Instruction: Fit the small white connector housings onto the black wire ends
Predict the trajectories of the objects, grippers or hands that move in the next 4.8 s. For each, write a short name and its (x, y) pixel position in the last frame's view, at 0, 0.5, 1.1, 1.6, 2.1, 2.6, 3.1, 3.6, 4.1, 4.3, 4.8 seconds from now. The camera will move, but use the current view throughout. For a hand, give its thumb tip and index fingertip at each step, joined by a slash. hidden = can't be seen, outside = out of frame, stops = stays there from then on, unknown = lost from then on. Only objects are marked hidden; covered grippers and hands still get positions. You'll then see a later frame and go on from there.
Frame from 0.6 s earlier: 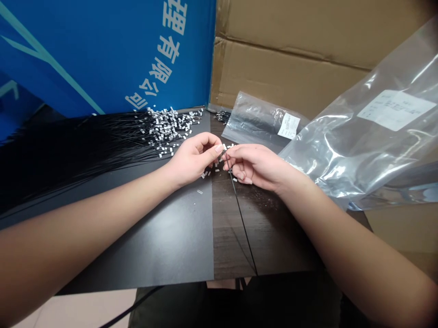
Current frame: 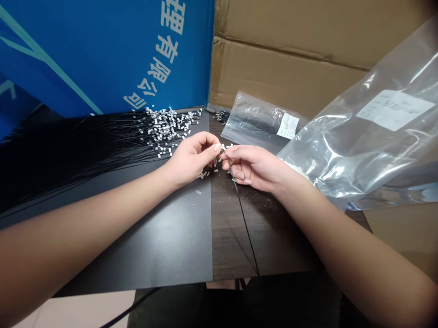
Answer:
thin black wire: (243, 214) (244, 213) (249, 216) (254, 216) (260, 213) (261, 212) (260, 212) (255, 216) (255, 215) (259, 213) (255, 214)
right hand: (224, 155)/(224, 160) (222, 159)/(225, 162) (225, 158)/(229, 168) (225, 157)/(229, 168) (222, 156)/(222, 163) (225, 156)/(225, 157) (229, 156)/(227, 159) (230, 160)/(228, 164) (228, 159)/(229, 160) (227, 157)/(229, 159) (227, 157)/(225, 158)

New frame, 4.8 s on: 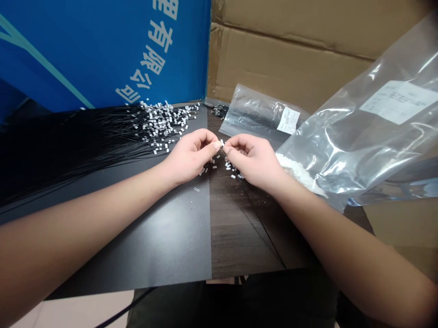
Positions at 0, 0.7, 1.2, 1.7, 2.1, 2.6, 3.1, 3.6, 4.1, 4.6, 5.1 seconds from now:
thin black wire: (255, 211) (253, 211) (253, 211) (251, 211) (250, 211) (249, 211) (247, 211) (246, 211) (240, 211) stops

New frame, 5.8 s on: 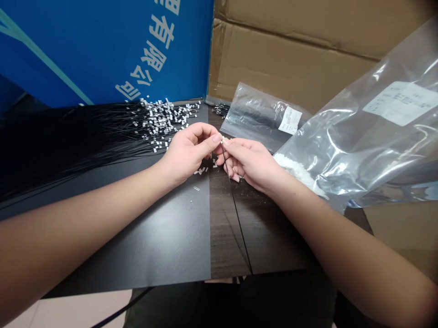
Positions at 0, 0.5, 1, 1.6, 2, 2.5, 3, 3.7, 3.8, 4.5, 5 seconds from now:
thin black wire: (237, 210) (239, 210) (241, 210) (244, 210) (243, 210) (243, 209) (245, 208) (251, 208) (250, 208) (265, 203) (257, 203)
small white connector housing: (222, 138) (223, 138) hidden hidden hidden hidden hidden (224, 141) (223, 141) (211, 132) (216, 135)
left hand: (231, 138)/(218, 142) (229, 140)/(218, 140) (233, 141)/(224, 142) (234, 145)/(226, 147) (235, 144)/(224, 146) (234, 142)/(222, 146) (233, 141)/(221, 144) (234, 142)/(220, 147) (233, 141)/(219, 146) (218, 129)/(208, 137) (232, 142)/(220, 144)
right hand: (216, 139)/(220, 156) (218, 146)/(223, 153) (218, 148)/(224, 156) (220, 148)/(227, 155) (220, 147)/(224, 156) (217, 147)/(224, 154) (221, 146)/(225, 153) (225, 151)/(226, 155) (226, 151)/(225, 154) (229, 152)/(227, 152) (219, 148)/(222, 153)

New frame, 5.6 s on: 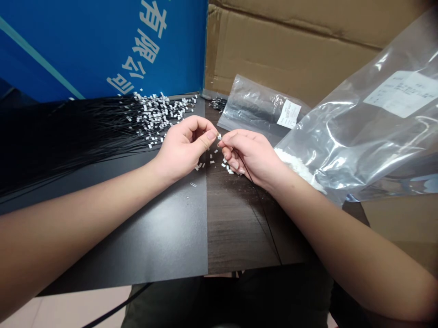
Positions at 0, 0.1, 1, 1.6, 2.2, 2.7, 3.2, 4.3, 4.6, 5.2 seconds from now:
thin black wire: (259, 196) (260, 196) (261, 191) (265, 191) (248, 200) (248, 201) (254, 200) stops
small white connector housing: (218, 134) (216, 133) (204, 123) (209, 127) (220, 137) hidden hidden (219, 138) stops
left hand: (226, 133)/(214, 136) (224, 131)/(212, 135) (209, 120)/(201, 127) (217, 124)/(206, 131) (230, 137)/(217, 139) (231, 140)/(221, 142) (231, 138)/(218, 142) (229, 136)/(215, 141) (229, 136)/(216, 141) (225, 132)/(211, 137)
right hand: (222, 143)/(222, 145) (223, 144)/(222, 145) (229, 139)/(229, 141) (225, 133)/(230, 142) (215, 145)/(219, 150) (221, 149)/(224, 152) (222, 149)/(224, 150) stops

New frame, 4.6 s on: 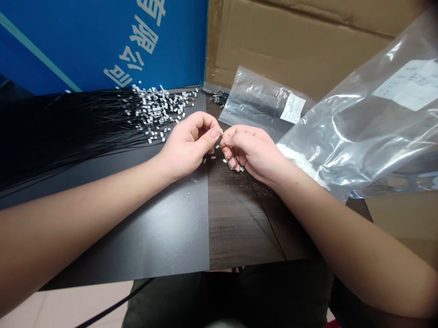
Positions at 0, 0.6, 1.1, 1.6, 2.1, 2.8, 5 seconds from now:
thin black wire: (257, 196) (258, 194) (264, 191) (262, 191) (261, 194) (261, 196) (234, 201)
small white connector housing: (221, 132) (219, 130) (217, 122) (215, 113) (212, 116) (210, 116) hidden
left hand: (232, 130)/(217, 135) (227, 125)/(213, 131) (219, 117)/(209, 126) (223, 115)/(219, 128) (228, 123)/(221, 129) (224, 118)/(216, 130) (238, 141)/(227, 149)
right hand: (224, 144)/(226, 144) (224, 145)/(227, 143) (226, 145)/(227, 142) (227, 139)/(229, 138) (219, 140)/(225, 142) (220, 141)/(223, 142) (219, 119)/(226, 130)

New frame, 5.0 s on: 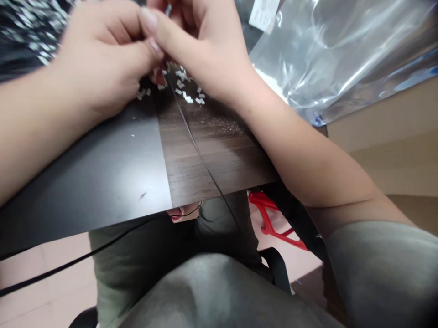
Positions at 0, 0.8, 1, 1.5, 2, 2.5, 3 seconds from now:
thin black wire: (195, 146) (195, 150) (195, 149) (168, 138) (136, 149) (105, 110) hidden
left hand: (176, 46)/(167, 67) (176, 60)/(169, 61) (175, 53)/(163, 62) (178, 46)/(161, 67) (171, 69)/(166, 80) outside unknown
right hand: (145, 13)/(156, 29) (163, 37)/(166, 27) (158, 31)/(167, 21) outside outside outside outside

